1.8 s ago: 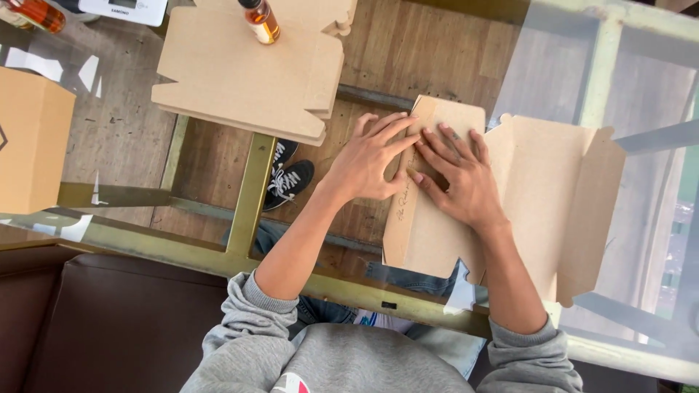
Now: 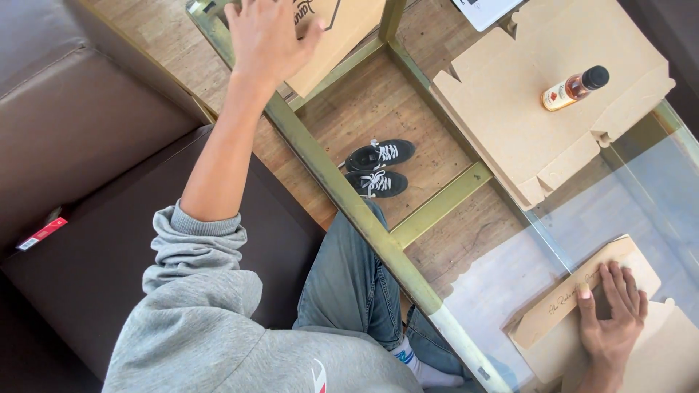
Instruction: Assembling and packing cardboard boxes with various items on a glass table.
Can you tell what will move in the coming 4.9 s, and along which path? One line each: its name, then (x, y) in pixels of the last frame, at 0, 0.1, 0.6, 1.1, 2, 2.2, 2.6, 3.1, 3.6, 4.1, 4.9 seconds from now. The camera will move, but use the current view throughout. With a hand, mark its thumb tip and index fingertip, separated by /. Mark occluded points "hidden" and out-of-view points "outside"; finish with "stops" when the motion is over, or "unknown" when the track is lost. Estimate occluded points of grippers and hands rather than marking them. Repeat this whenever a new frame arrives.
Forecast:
unfolded cardboard box blank: (617, 344) (620, 341) (615, 334) (617, 328) (626, 355) (608, 330) (599, 292) (595, 285) (600, 289) (579, 248) (551, 226)
assembled Atap Langit cardboard box: (328, 33) (319, 34) (344, 59) (355, 73) (374, 95) stops
small amber bottle with black cap: (573, 90) (573, 90) (573, 90) (573, 90) (573, 90) (573, 90) (573, 90) (573, 90) (573, 90) (573, 90) (623, 132)
left hand: (316, 21)/(296, 4) (300, 9)/outside (312, 57)/(304, 89) unknown
right hand: (581, 288)/(602, 268) (582, 287)/(604, 267) (583, 286)/(607, 266) (582, 286)/(605, 266) (562, 276)/(599, 253) (548, 253)/(586, 232) (553, 214)/(581, 195) (562, 215)/(586, 199) (538, 227)/(536, 233) (541, 169)/(535, 186) (620, 125)/(670, 99)

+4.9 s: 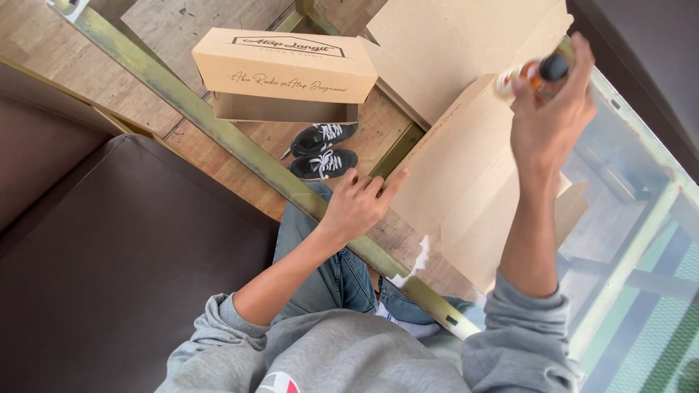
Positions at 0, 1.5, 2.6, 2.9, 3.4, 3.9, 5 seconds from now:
assembled Atap Langit cardboard box: (286, 74) (286, 74) (329, 137) (336, 120) (332, 120) (333, 136) (326, 147)
small amber bottle with black cap: (529, 79) (480, 86) stops
left hand: (375, 183)/(404, 169) (262, 142)/(241, 118) (271, 189)/(266, 188) (279, 195)/(279, 195) (254, 151)/(218, 113) (252, 132)/(250, 100) (239, 158)/(251, 120)
right hand: (525, 72)/(561, 41) (424, 248)/(438, 219) (393, 138)/(420, 90) (407, 106)/(428, 60) (392, 126)/(432, 74) (404, 136)/(409, 100) (398, 166)/(404, 119)

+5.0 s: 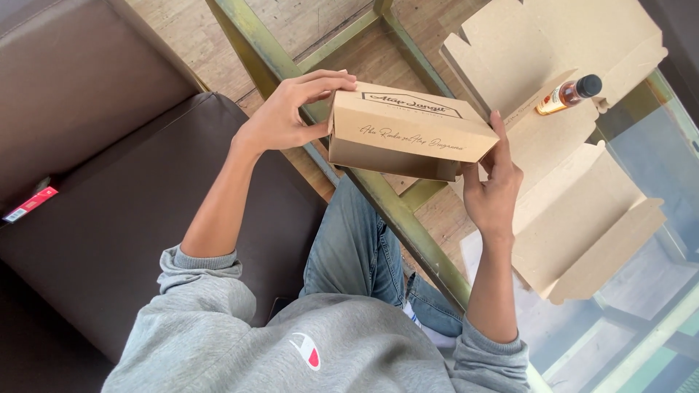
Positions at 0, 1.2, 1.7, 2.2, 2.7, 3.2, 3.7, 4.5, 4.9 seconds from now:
assembled Atap Langit cardboard box: (406, 131) (399, 132) (399, 138) (399, 140) (392, 135) (393, 121) (386, 60) (385, 45) (386, 45)
left hand: (331, 124)/(355, 89) (340, 160)/(352, 103) (365, 186)/(350, 106) (368, 185)/(344, 110) (362, 183)/(332, 112) (369, 170)/(335, 106) (357, 110)/(332, 32) (352, 100)/(343, 12) (353, 99)/(343, 13)
right hand: (474, 161)/(494, 114) (424, 184)/(462, 142) (422, 195)/(467, 154) (416, 197)/(464, 171) (417, 199)/(466, 168) (424, 196)/(463, 164) (477, 188)/(495, 165) (424, 21)/(435, 8) (417, 47)/(429, 33)

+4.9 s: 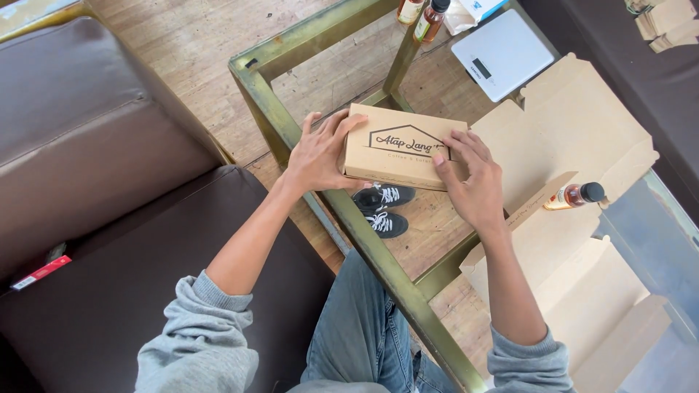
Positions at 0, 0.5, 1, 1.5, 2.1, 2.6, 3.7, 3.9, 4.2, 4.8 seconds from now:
blue and white coffee filter box: (476, 10) (476, 10) (476, 10) (476, 10) outside outside outside outside outside outside
left hand: (371, 191)/(366, 118) (371, 188)/(365, 115) (367, 186)/(365, 115) (370, 180)/(363, 115) (371, 182)/(361, 113) (369, 183)/(361, 114) (371, 197)/(362, 106) (363, 197)/(351, 97) (345, 189)/(304, 107) outside/(439, 370)
right hand: (434, 155)/(444, 141) (450, 143)/(446, 141) (443, 145)/(446, 142) (466, 32)/(470, 27) (465, 16)/(466, 10) (474, 14)/outside outside outside outside outside

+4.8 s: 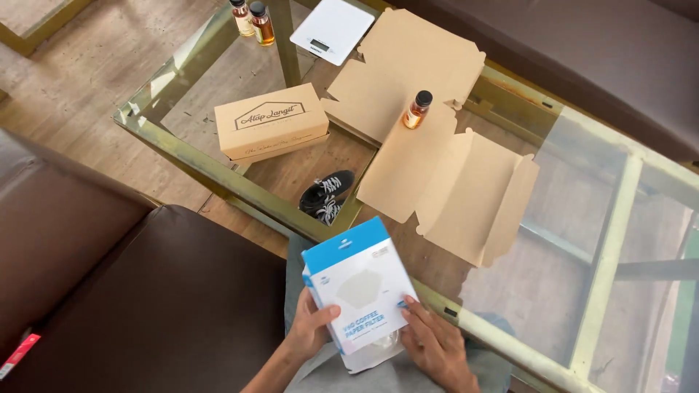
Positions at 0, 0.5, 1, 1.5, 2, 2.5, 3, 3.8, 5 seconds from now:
assembled Atap Langit cardboard box: (271, 122) (271, 122) (271, 122) (271, 122) (271, 122) (271, 122) (271, 122) (273, 110) (272, 108)
blue and white coffee filter box: (358, 289) (346, 298) (348, 286) (339, 263) (327, 238) (351, 203) outside outside outside
pack of white paper filters: (377, 347) (385, 334) (403, 325) (496, 323) (527, 304) (564, 281) stops
left hand: (340, 303)/(344, 270) (334, 318)/(328, 282) (335, 294)/(332, 265) (322, 274)/(316, 246) (317, 239)/(302, 216) (274, 188)/(283, 158) (285, 153)/(265, 122) (288, 158)/(270, 122) (289, 159)/(269, 121)
right hand: (404, 326)/(410, 313) (378, 329)/(385, 306) (423, 318)/(425, 317) (534, 317)/(533, 314) unknown

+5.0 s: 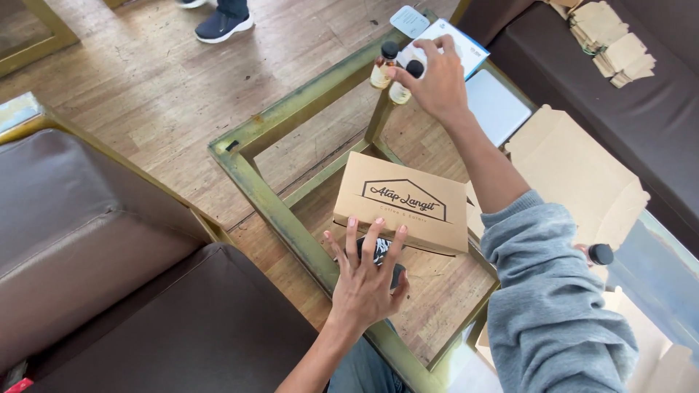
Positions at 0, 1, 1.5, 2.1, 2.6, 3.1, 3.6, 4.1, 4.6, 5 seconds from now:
assembled Atap Langit cardboard box: (402, 203) (404, 203) (401, 205) (383, 260) outside outside outside outside outside outside
small syrup bottle with cream label: (383, 67) (389, 69) (398, 85) (398, 85) (398, 85) (398, 85) hidden hidden hidden hidden
small syrup bottle with green label: (405, 82) (424, 95) (424, 95) (424, 95) (424, 95) (424, 95) hidden hidden hidden hidden
left hand: (404, 274)/(403, 230) (405, 272)/(402, 228) (406, 273)/(402, 229) (350, 263)/(308, 238) outside outside outside outside outside outside
right hand: (386, 73)/(412, 50) (386, 60)/(388, 49) (380, 96)/(394, 70) (399, 330)/(413, 262) outside outside outside outside outside outside

